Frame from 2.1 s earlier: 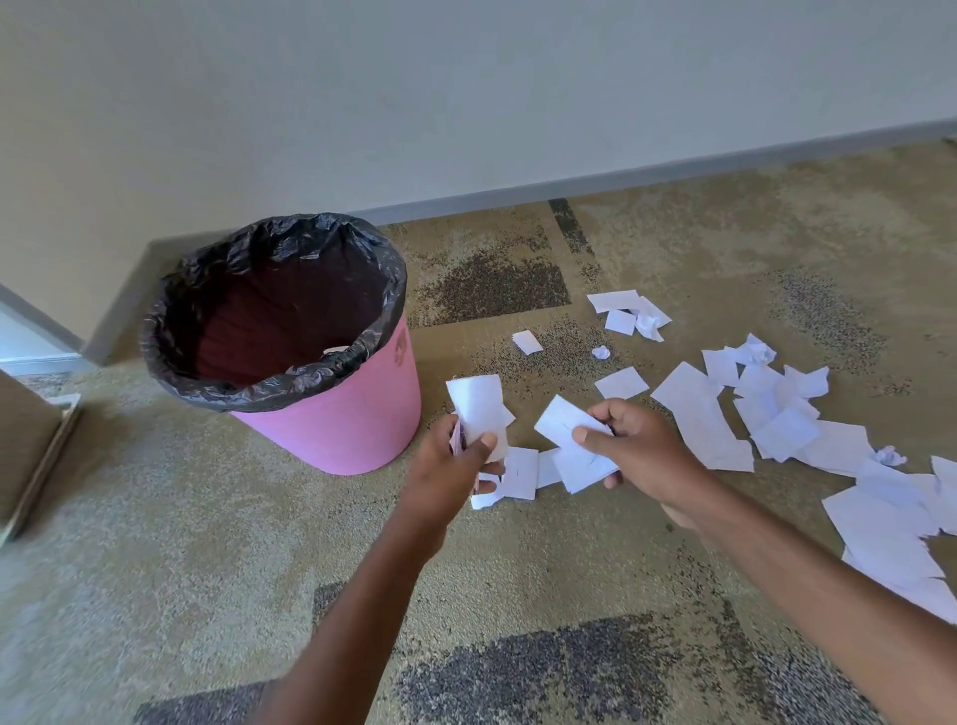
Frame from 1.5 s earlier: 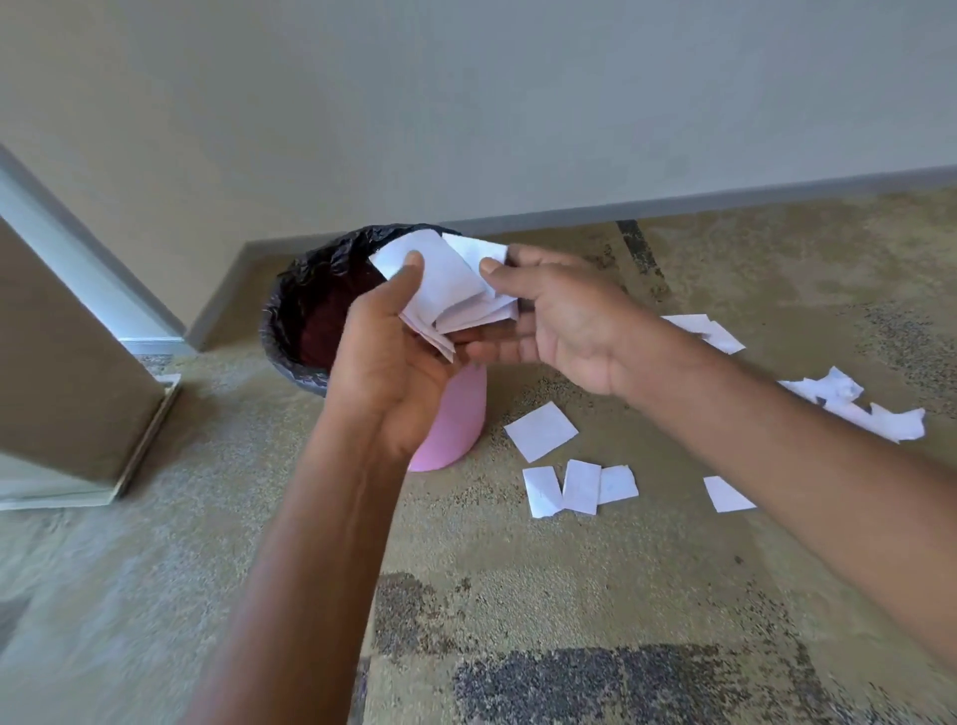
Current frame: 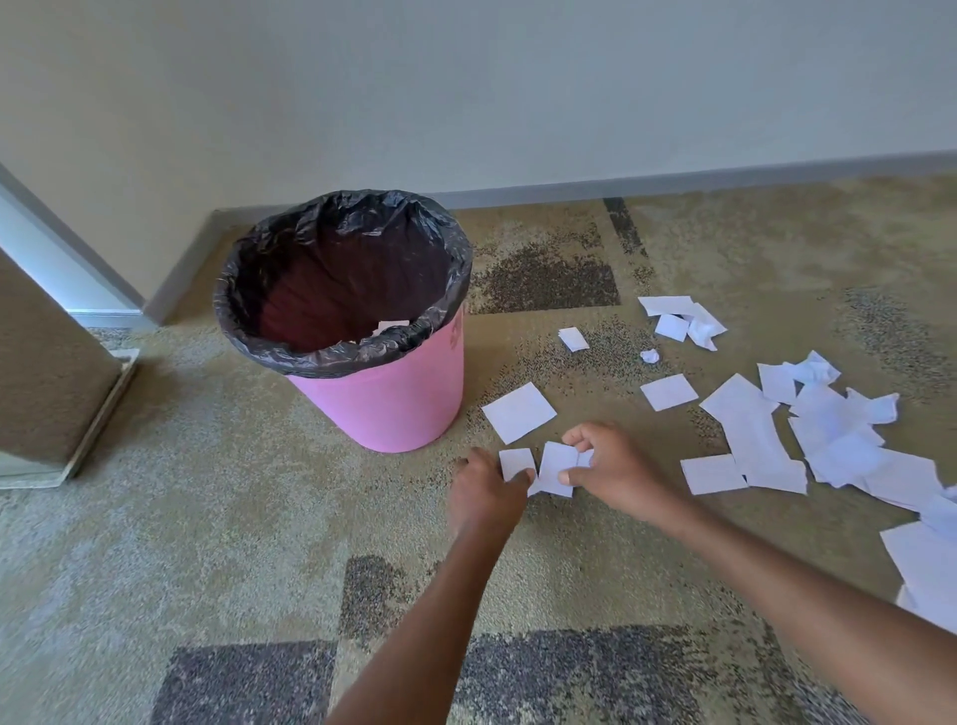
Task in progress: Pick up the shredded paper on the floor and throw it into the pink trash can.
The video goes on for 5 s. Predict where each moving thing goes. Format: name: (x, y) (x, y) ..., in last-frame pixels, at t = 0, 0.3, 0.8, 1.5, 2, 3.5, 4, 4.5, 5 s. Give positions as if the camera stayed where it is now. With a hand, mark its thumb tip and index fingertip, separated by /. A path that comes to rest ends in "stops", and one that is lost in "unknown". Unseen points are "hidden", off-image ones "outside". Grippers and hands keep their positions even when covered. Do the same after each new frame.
white paper scraps: (561, 468) (559, 466) (564, 466) (583, 461) (629, 365) hidden hidden hidden hidden
square white paper scrap: (519, 413) (519, 413) (528, 408) (525, 410) (566, 368) hidden hidden hidden hidden
left hand: (530, 472)/(496, 467) (522, 479)/(499, 468) (519, 425)/(507, 416) (515, 430)/(506, 414) (562, 374)/(556, 371) (515, 257)/(523, 253) (732, 391)/(737, 395) (744, 501)/(734, 457) (730, 487)/(717, 460)
right hand: (561, 482)/(565, 450) (552, 493)/(563, 439) (559, 486)/(583, 476) (579, 485)/(595, 465) (612, 368)/(619, 360) (543, 315)/(547, 304) (879, 412)/(879, 399) outside outside

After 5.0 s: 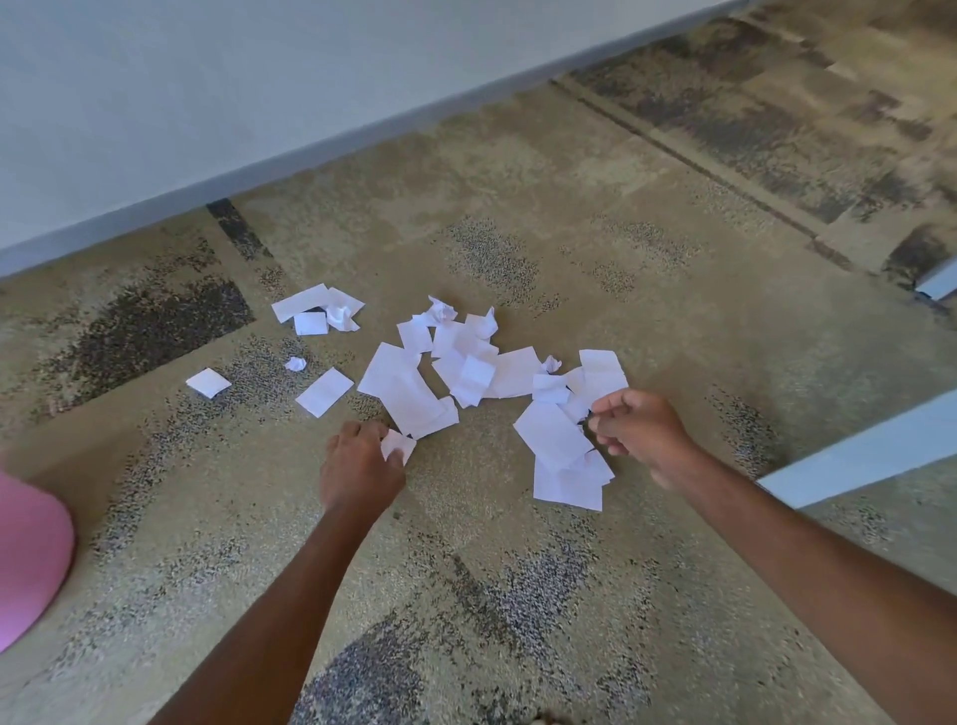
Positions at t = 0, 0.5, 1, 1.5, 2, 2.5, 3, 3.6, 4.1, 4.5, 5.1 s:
white paper scraps: (398, 445) (385, 410) (422, 395) (417, 399) (310, 380) outside outside hidden hidden hidden hidden
large white paper scraps: (552, 435) (546, 430) (548, 440) (527, 394) (354, 328) (51, 360) outside hidden hidden hidden hidden
left hand: (395, 456)/(380, 436) (388, 404)/(385, 414) (429, 408)/(416, 400) (419, 389)/(413, 395) (322, 366)/(314, 365) outside outside outside (155, 428)/(172, 408) (391, 435)/(390, 422) (447, 439)/(429, 412)
right hand: (597, 430)/(598, 418) (560, 460)/(575, 432) (572, 456)/(573, 438) (535, 399)/(546, 398) (370, 339)/(378, 343) (49, 371)/(77, 369) outside outside (252, 351)/(244, 364) (519, 339)/(514, 338) (617, 401)/(617, 398)

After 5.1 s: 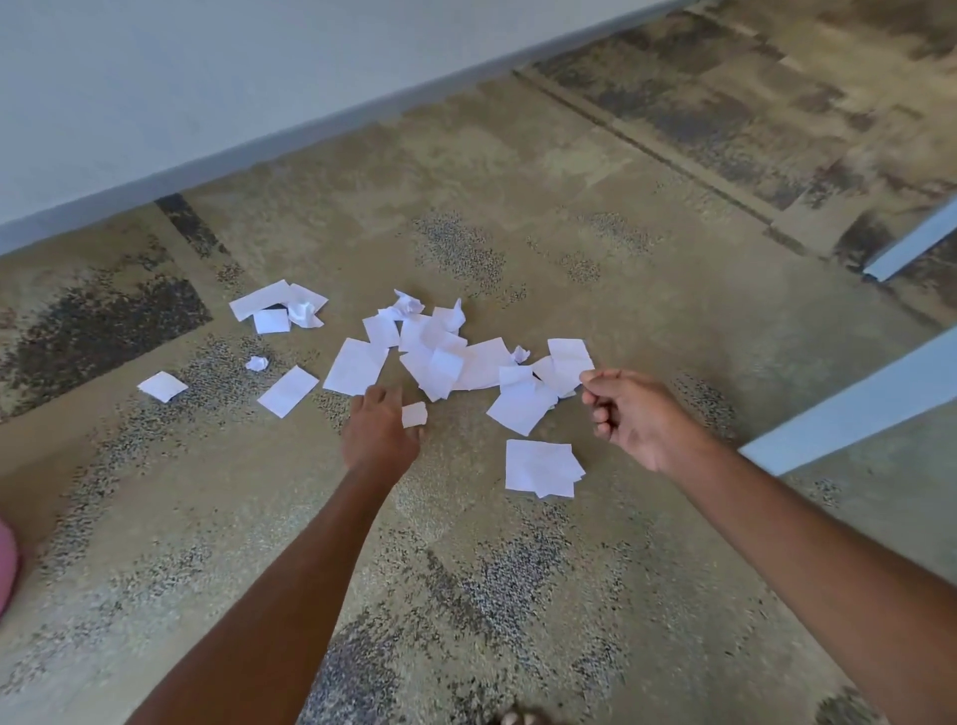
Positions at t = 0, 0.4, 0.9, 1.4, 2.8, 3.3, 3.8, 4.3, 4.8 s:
white paper scraps: (414, 414) (395, 380) (374, 364) (377, 361) (231, 404) outside outside hidden hidden
stack of white paper scraps: (543, 468) (540, 468) (538, 476) (538, 484) (342, 382) outside outside hidden hidden
left hand: (417, 433)/(397, 407) (387, 388)/(377, 391) (383, 387)/(359, 370) (382, 386)/(348, 352) (241, 421)/(262, 397) outside unknown
right hand: (583, 387)/(583, 384) (544, 492)/(552, 438) (549, 493)/(550, 450) (546, 485)/(551, 451) (299, 399)/(304, 392) outside outside outside (423, 314)/(423, 321)

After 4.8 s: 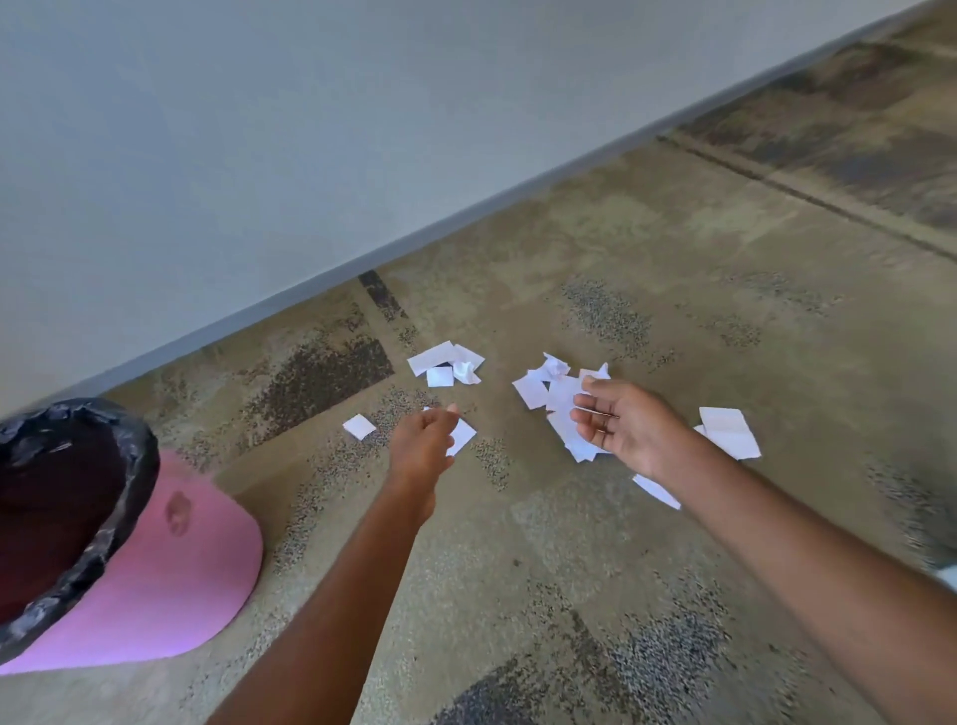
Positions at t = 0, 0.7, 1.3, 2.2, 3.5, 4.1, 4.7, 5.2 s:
rectangular white paper scrap: (459, 435) (456, 433) (443, 416) (369, 418) hidden hidden hidden hidden
bunch of white paper scraps: (571, 429) (587, 419) (587, 419) (580, 411) hidden hidden hidden hidden
left hand: (456, 408)/(455, 423) (467, 450)/(438, 428) (442, 425)/(433, 421) (382, 423)/(370, 423) outside (391, 402)/(378, 395) (419, 409)/(422, 410) (439, 373)/(416, 357)
right hand: (581, 386)/(579, 391) (587, 433)/(599, 405) (586, 410)/(591, 406) (581, 406)/(579, 395) (113, 414)/(121, 404) (434, 355)/(432, 351) (460, 377)/(467, 361) (456, 375)/(474, 359)

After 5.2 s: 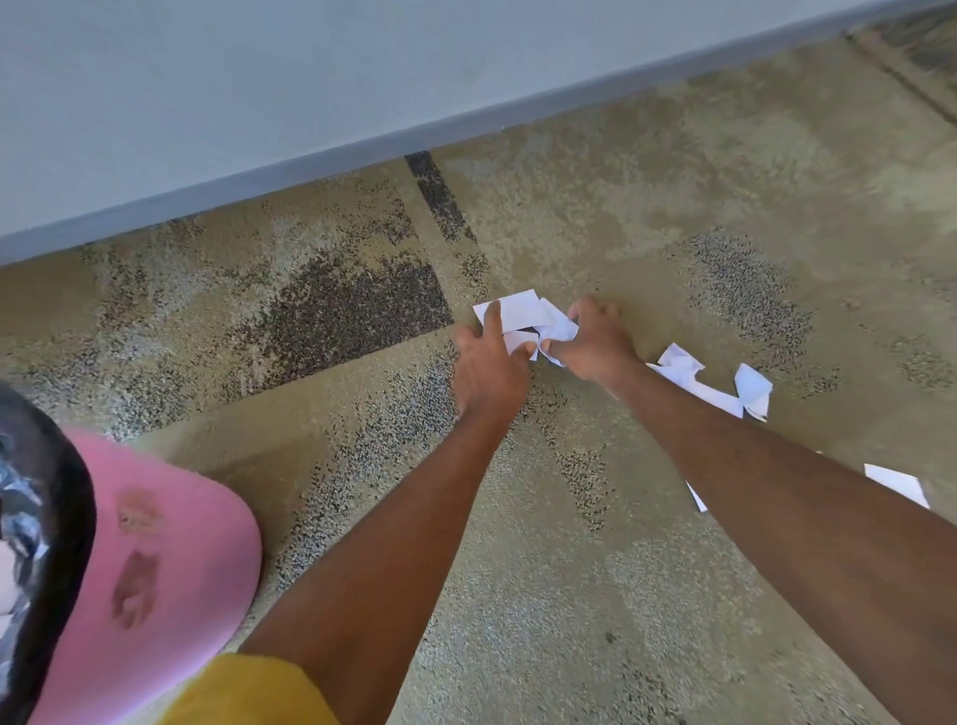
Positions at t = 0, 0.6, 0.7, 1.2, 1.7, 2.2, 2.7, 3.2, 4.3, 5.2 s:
white paper scraps: (513, 318) (503, 339) (504, 349) (493, 355) (479, 348) (436, 379) outside hidden hidden hidden
crumpled white paper scraps: (556, 329) (549, 321) (546, 320) (539, 328) (548, 359) (497, 383) outside hidden hidden hidden
white paper scrap: (703, 472) (703, 472) (703, 472) (703, 472) (703, 472) (703, 472) hidden hidden hidden (721, 525)
white paper scraps: hidden hidden hidden hidden (782, 485) (782, 485) (782, 485) (782, 485) hidden (751, 495)
left hand: (526, 343)/(495, 311) (490, 356)/(482, 377) (488, 362)/(483, 381) (478, 366)/(476, 386) (465, 357)/(471, 377) (407, 397)/(443, 384) outside unknown
right hand: (544, 346)/(572, 327) (544, 343)/(573, 322) (550, 340)/(572, 323) (565, 351)/(566, 347) (538, 366)/(551, 367) (465, 402)/(448, 376) outside outside (838, 455)/(806, 456) (768, 517)/(775, 488)

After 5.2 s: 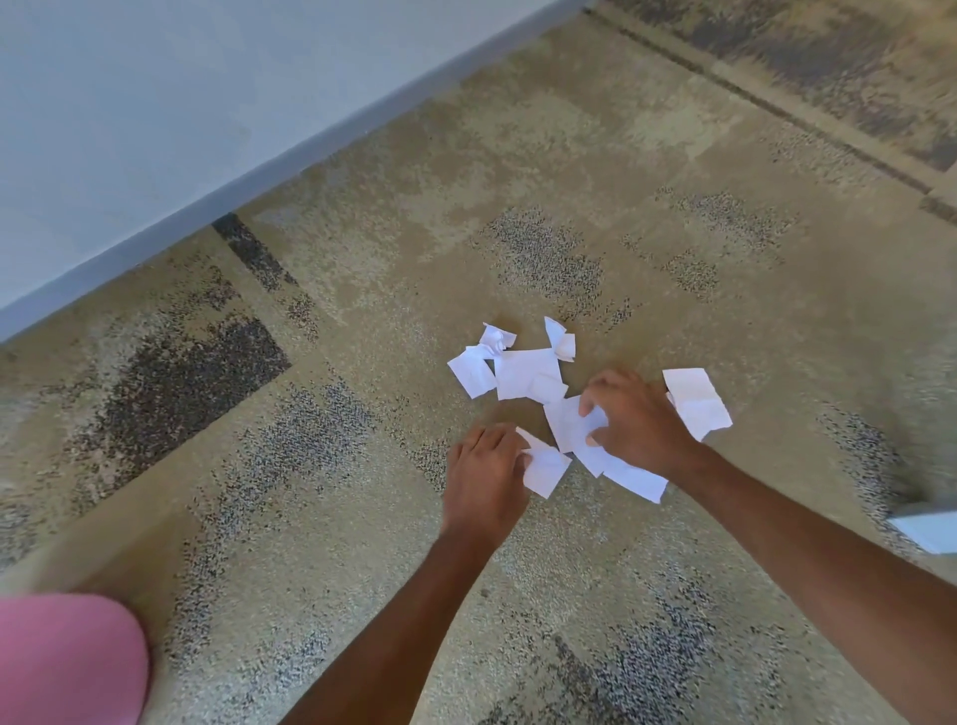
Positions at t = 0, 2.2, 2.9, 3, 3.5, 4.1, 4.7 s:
white paper scrap: (634, 478) (634, 478) (634, 478) (634, 478) (642, 469) (640, 445) (650, 415)
left hand: (518, 459)/(520, 445) outside (266, 477)/(330, 433) (384, 438)/(417, 414) (646, 484)/(614, 460) (635, 462)/(615, 448) (620, 420)/(629, 393)
right hand: (592, 441)/(589, 416) outside (350, 458)/(351, 420) (427, 434)/(428, 404) (658, 439)/(649, 421) (697, 431)/(697, 415) (682, 468)/(669, 441)

